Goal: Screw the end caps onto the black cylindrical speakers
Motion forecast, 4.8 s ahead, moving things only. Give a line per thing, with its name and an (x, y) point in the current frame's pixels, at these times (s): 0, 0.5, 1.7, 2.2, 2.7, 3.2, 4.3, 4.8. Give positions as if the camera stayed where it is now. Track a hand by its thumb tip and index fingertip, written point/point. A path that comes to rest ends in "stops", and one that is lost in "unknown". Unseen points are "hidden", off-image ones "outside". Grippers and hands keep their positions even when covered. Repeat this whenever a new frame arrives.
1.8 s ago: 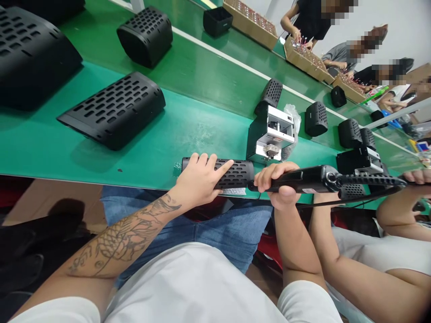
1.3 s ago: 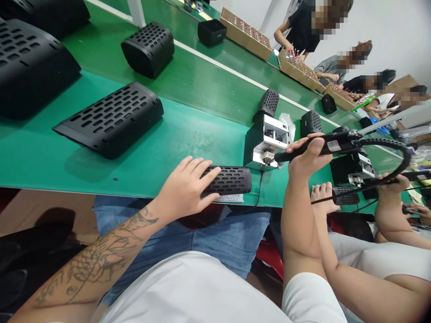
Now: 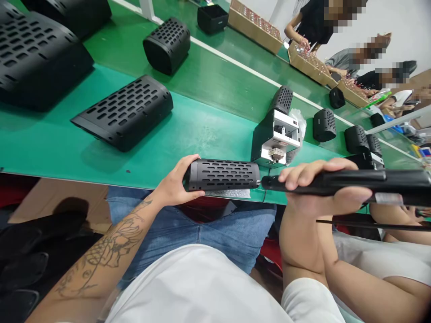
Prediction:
black electric screwdriver: (340, 184) (284, 182) (324, 146) (290, 183) (236, 177) (243, 173) (323, 152) (344, 171)
black cylindrical speaker: (222, 175) (220, 176) (223, 176) (220, 178) (213, 178) hidden (244, 89) (244, 89)
black cylindrical speaker: (167, 46) (167, 46) (167, 46) (167, 46) (167, 46) (167, 46) (167, 46) (234, 42)
right hand: (363, 184)/(323, 168) (267, 191)/(258, 181) (322, 133)/(310, 140) (274, 211)/(249, 172) (195, 204)/(208, 185) (221, 210)/(217, 184) (322, 147)/(312, 147) (350, 171)/(329, 164)

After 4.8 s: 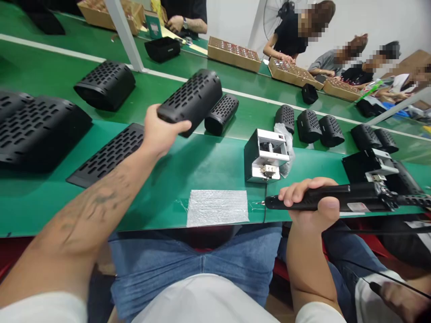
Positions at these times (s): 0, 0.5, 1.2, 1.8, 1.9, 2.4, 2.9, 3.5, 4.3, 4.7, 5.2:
black electric screwdriver: (327, 198) (347, 263) (304, 233) (294, 241) (297, 243) (309, 161) (301, 242) (258, 240) (311, 165) (311, 178) (231, 274)
black cylindrical speaker: (191, 101) (213, 210) (214, 211) (214, 213) (214, 213) (219, 208) (219, 208) (219, 209) (219, 208) (220, 207) (215, 213)
left hand: (190, 128)/(167, 109) (192, 231)/(193, 193) (193, 232)/(193, 195) (191, 233)/(192, 197) (191, 233)/(192, 197) (199, 227)/(197, 192) (200, 227)/(197, 191) (201, 229)/(198, 191) (201, 227)/(197, 192) (201, 227)/(197, 192) (204, 236)/(200, 206)
right hand: (331, 200)/(311, 190) (363, 283)/(322, 248) (284, 236)/(278, 225) (275, 261)/(268, 241) (280, 266)/(269, 243) (307, 149)/(300, 156) (307, 255)/(282, 227) (232, 260)/(236, 239) (308, 151)/(303, 160) (307, 166)/(301, 169) (236, 309)/(213, 261)

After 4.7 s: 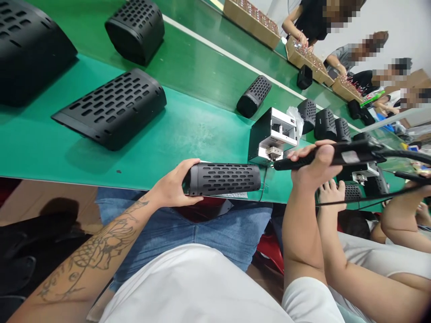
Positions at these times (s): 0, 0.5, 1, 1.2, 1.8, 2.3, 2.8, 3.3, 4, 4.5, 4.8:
black electric screwdriver: (327, 156) (281, 209) (278, 240) (280, 246) (270, 255) (245, 220) (239, 195) (264, 204) (317, 144) (330, 179) (312, 173)
black cylindrical speaker: (223, 179) (222, 181) (221, 182) (221, 181) (221, 180) (221, 181) (219, 180) (220, 179) (225, 180) (223, 169) (223, 170)
left hand: (201, 195)/(201, 160) (205, 202)/(205, 173) (200, 201)/(205, 202) (204, 205)/(209, 203) (201, 210)/(211, 209) (203, 199)/(203, 164) (203, 198)/(204, 165) (210, 207)/(195, 177) (224, 194)/(242, 176) (215, 185)/(225, 155) (215, 185)/(226, 157)
right hand: (328, 143)/(317, 147) (286, 239)/(254, 201) (307, 309)/(267, 227) outside/(271, 237) (318, 322)/(267, 251) (222, 237)/(219, 199) (203, 237)/(203, 196) (244, 227)/(236, 197) (319, 129)/(309, 137) (321, 175)/(310, 171) (296, 168)/(292, 169)

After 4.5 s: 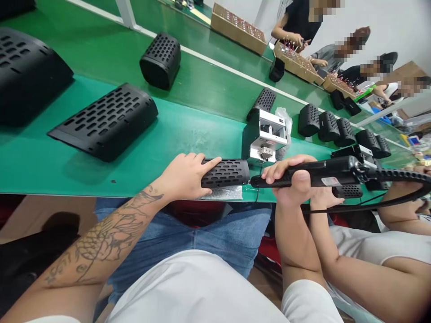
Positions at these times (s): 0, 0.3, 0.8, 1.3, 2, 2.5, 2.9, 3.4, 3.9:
black electric screwdriver: (308, 174) (293, 170) (290, 174) (288, 175) (325, 168) (307, 142) (292, 186) (263, 184) (266, 182)
left hand: (208, 189)/(217, 159) (209, 190)/(218, 161) (210, 189)/(219, 160) (210, 189)/(219, 161) (210, 194)/(221, 165) (195, 197)/(193, 160) stops
right hand: (299, 171)/(291, 167) (276, 166)/(275, 167) (271, 180)/(270, 178) (265, 179)/(266, 176) (323, 157)/(308, 156) (302, 129)/(297, 138) (274, 193)/(265, 183) (229, 192)/(237, 188) (242, 187)/(244, 183)

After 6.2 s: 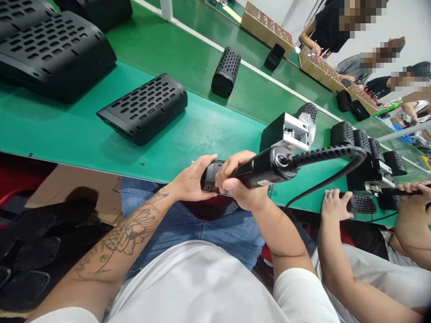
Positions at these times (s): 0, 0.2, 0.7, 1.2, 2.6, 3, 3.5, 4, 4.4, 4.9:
black electric screwdriver: (257, 170) (328, 161) (335, 149) (337, 163) (335, 195) (328, 192) (330, 195) (330, 150) (354, 187) (305, 185)
black cylindrical speaker: (232, 177) (236, 175) (287, 87) (285, 102) stops
black cylindrical speaker: (226, 73) (226, 73) (226, 73) (256, 59) (239, 176) stops
left hand: (216, 191)/(218, 157) (209, 191)/(211, 160) (246, 119)/(235, 90) (247, 98)/(237, 76) (206, 189)/(211, 160) (208, 190)/(212, 161) (207, 193)/(213, 161) (207, 191)/(212, 160) (210, 192)/(214, 160) (211, 193)/(214, 158)
right hand: (223, 192)/(230, 174) (314, 153)/(301, 150) (329, 136)/(323, 143) (329, 157)/(324, 158) (311, 185)/(310, 188) (300, 188)/(303, 190) (312, 194)/(312, 193) (322, 132)/(319, 141) (338, 179)/(324, 177) (265, 188)/(269, 185)

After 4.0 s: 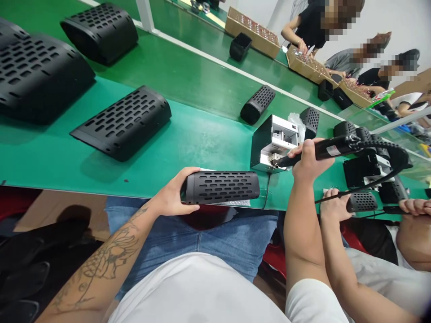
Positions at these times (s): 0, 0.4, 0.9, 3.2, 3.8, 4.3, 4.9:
black electric screwdriver: (318, 152) (336, 200) (285, 199) hidden (333, 155) (338, 152) (335, 169)
black cylindrical speaker: (222, 187) (222, 186) (222, 188) (217, 188) (223, 195) (228, 198) (226, 185)
left hand: (197, 203)/(199, 170) (200, 204)/(201, 170) (201, 205)/(202, 168) (205, 208)/(204, 171) (216, 238)/(203, 211) (223, 215)/(250, 201) (204, 199)/(213, 169)
right hand: (308, 134)/(306, 143) (317, 193)/(307, 188) (243, 205)/(250, 199) unknown

